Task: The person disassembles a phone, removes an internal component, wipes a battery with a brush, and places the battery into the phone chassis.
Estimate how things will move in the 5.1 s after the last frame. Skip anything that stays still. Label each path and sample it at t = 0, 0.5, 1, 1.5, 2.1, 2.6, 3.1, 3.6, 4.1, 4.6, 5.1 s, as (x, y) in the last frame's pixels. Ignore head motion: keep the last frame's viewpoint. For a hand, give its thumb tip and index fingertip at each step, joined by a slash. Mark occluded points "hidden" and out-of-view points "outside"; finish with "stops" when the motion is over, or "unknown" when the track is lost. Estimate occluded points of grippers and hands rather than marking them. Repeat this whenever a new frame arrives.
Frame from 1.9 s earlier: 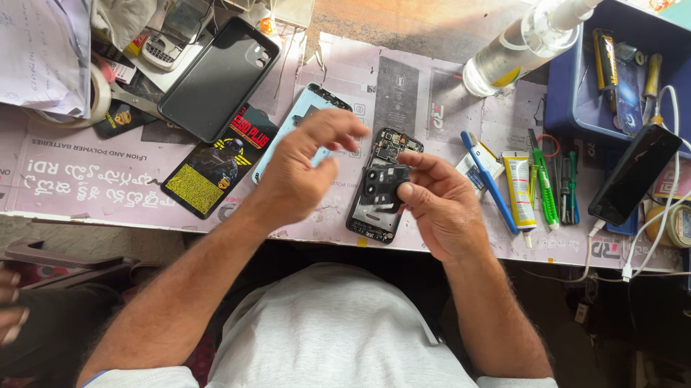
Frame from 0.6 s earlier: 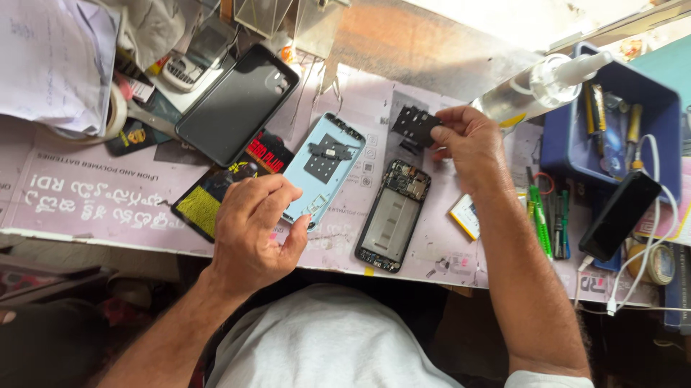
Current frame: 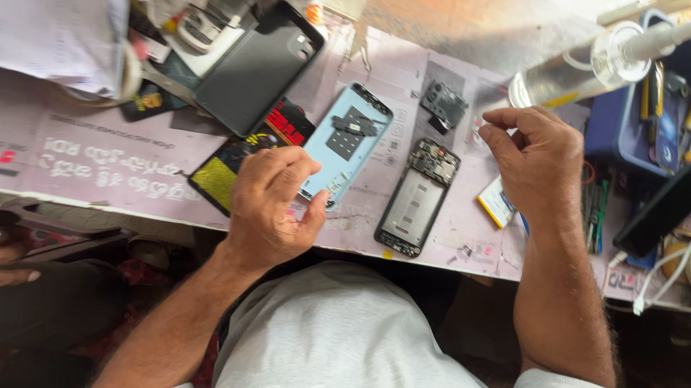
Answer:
silver phone battery with yellow edges: (499, 203) (499, 203) (499, 203) (499, 203) (505, 192) (522, 186) (452, 224) (435, 225) (428, 224) (430, 230) (424, 232)
blue toothbrush: (525, 224) (525, 224) (525, 224) (538, 206) (483, 154) stops
left hand: (323, 191)/(317, 165) (313, 188)/(304, 159) (317, 192)/(310, 165) (316, 195)/(307, 169) (314, 195)/(308, 171) (383, 239)/(379, 204) (445, 206)/(444, 202) (451, 226)/(465, 193) (441, 222)/(460, 200) (439, 221)/(450, 199) (431, 208)/(430, 208)
right hand: (483, 131)/(488, 117) (481, 186)/(488, 177) (502, 230)/(523, 217) (513, 220)/(527, 192) (493, 223)/(527, 167) (503, 221)/(554, 140) (448, 274)/(535, 190) (452, 236)/(480, 192) (447, 233)/(471, 194) (451, 237)/(474, 198) (445, 240)/(468, 205)

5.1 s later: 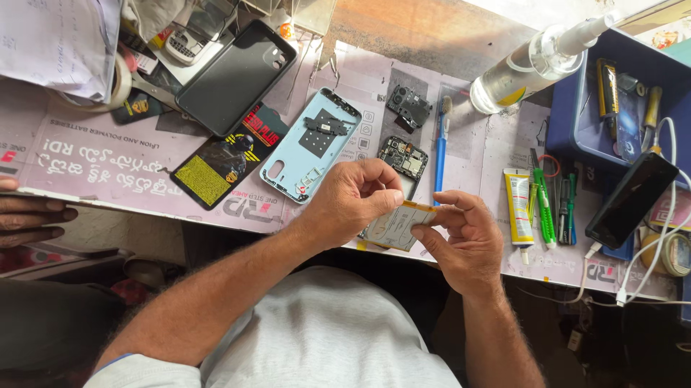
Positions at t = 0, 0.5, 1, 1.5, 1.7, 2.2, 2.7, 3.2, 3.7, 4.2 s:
silver phone battery with yellow edges: (397, 224) (399, 228) (401, 223) (402, 199) (415, 193) (440, 122) outside outside outside hidden
blue toothbrush: (442, 150) (442, 150) (442, 150) (442, 150) (456, 136) (570, 123) (655, 30) outside (604, 75) (592, 81)
left hand: (398, 199)/(398, 200) (395, 192)/(399, 196) (396, 208)/(411, 194) (384, 153)/(419, 152) (398, 154)/(431, 150) (474, 104)/(474, 84) outside outside outside (601, 3)/outside
right hand: (418, 232)/(435, 197) (419, 231)/(437, 198) (419, 227)/(437, 195) (442, 162)/(457, 142) (441, 147)/(454, 120) (530, 134)/(544, 111) (582, 31)/(599, 14) outside (570, 68)/(598, 35) (563, 75)/(582, 40)

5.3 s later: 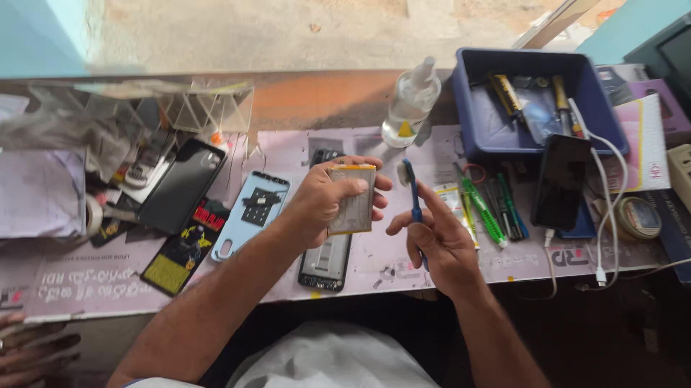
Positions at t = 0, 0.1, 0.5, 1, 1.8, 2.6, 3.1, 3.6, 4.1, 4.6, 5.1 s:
silver phone battery with yellow edges: (351, 198) (346, 228) (323, 271) (310, 283) (317, 289) stops
blue toothbrush: (417, 212) (416, 233) (351, 262) (330, 263) (335, 267) (340, 268) (344, 263) (332, 263) (334, 265) (336, 271) (335, 262)
left hand: (360, 185)/(376, 165) (357, 213)/(373, 192) (334, 262)/(350, 241) (323, 266)/(338, 247) (328, 271)/(345, 254) (332, 271)/(350, 255) (332, 268)/(349, 253) (331, 271)/(348, 256) stops
right hand: (417, 226)/(420, 183) (414, 252)/(419, 212) (365, 276)/(343, 252) (347, 273)/(321, 253) (356, 273)/(333, 256) (361, 275)/(340, 257) (360, 274)/(339, 257) (354, 278)/(333, 256) (358, 277)/(336, 257) stops

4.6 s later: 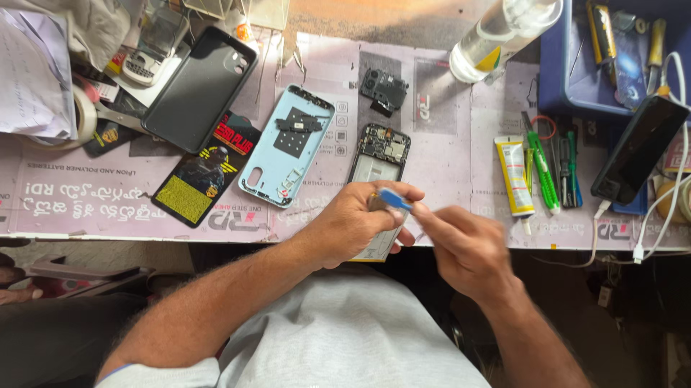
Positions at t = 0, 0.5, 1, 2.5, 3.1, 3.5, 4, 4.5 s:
silver phone battery with yellow edges: (378, 232) (376, 225) (377, 228) (379, 227) (377, 229) (374, 225) (398, 186) (432, 230)
blue toothbrush: (426, 219) (427, 208) (424, 214) (428, 214) (426, 212) (447, 202) (482, 146) (482, 146)
left hand: (398, 213)/(418, 196) (398, 211)/(417, 195) (397, 209)/(416, 197) (398, 208)/(416, 193) (399, 209)/(417, 197) (395, 208)/(415, 192) (401, 170)/(425, 139) (429, 237)/(473, 173)
right hand: (428, 220)/(417, 197) (430, 219)/(418, 198) (426, 216)/(413, 196) (427, 217)/(413, 196) (429, 217)/(415, 198) (454, 206)/(443, 184) (438, 210)/(416, 192) (459, 204)/(413, 180)

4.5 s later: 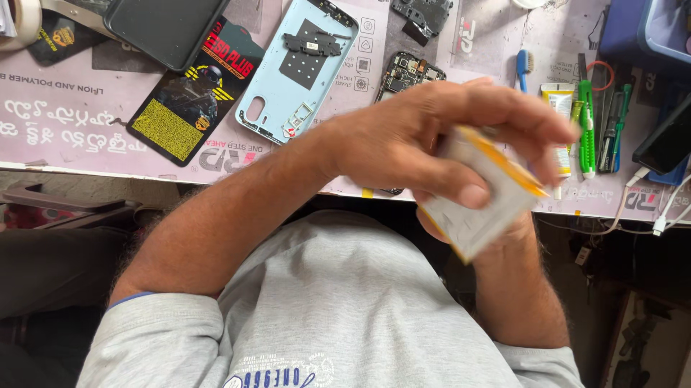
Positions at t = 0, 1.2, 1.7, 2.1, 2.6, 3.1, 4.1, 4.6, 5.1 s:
silver phone battery with yellow edges: (480, 194) (409, 127) stops
left hand: (485, 205)/(546, 126) (373, 188)/(377, 147) (372, 178)/(377, 153) (373, 177)/(377, 156) (373, 172)/(376, 153) (375, 185)/(378, 159) (343, 182)/(324, 192) (373, 156)/(364, 157) (398, 168)/(402, 134)
right hand: (513, 163)/(448, 127) (422, 148)/(438, 117) (417, 154)/(434, 114) (417, 155)/(433, 126) (424, 155)/(441, 127) (429, 155)/(447, 128) (439, 136)/(447, 124) (443, 143)/(455, 125) (498, 151)/(508, 135)

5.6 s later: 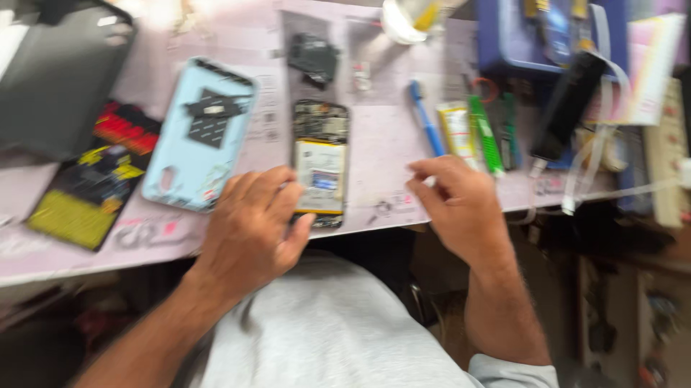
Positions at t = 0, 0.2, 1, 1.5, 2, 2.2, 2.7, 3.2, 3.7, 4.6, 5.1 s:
silver phone battery with yellow edges: (320, 177) (320, 177) (327, 183) (336, 183) (336, 186) (333, 183) (333, 177) (337, 174) (324, 177) (328, 171) (318, 171)
open black phone chassis: (320, 164) (320, 164) (320, 164) (334, 169) (335, 172) (332, 170) (332, 165) (337, 162) (323, 166) (329, 159) (319, 158)
green utility knife: (484, 134) (484, 134) (484, 134) (484, 134) (484, 134) (484, 134) (484, 134) (484, 134) (474, 125) (461, 259) (429, 271)
left hand: (306, 221)/(297, 190) (310, 213)/(294, 180) (311, 172)/(279, 153) (327, 166)/(325, 167) (317, 159)/(321, 154) (315, 156)/(318, 150) (323, 169)/(323, 148) (331, 168)/(320, 143) (317, 174)/(302, 142) (315, 163)/(317, 139) (311, 150)/(327, 124)
right hand: (413, 183)/(415, 166) (363, 178)/(369, 151) (342, 190)/(353, 165) (352, 198)/(354, 174) (343, 222)/(348, 212) (348, 217)/(350, 208) (382, 175)/(388, 152) (512, 159)/(523, 141) (480, 138)/(487, 121) (491, 289)/(445, 208) (392, 249)/(395, 224)

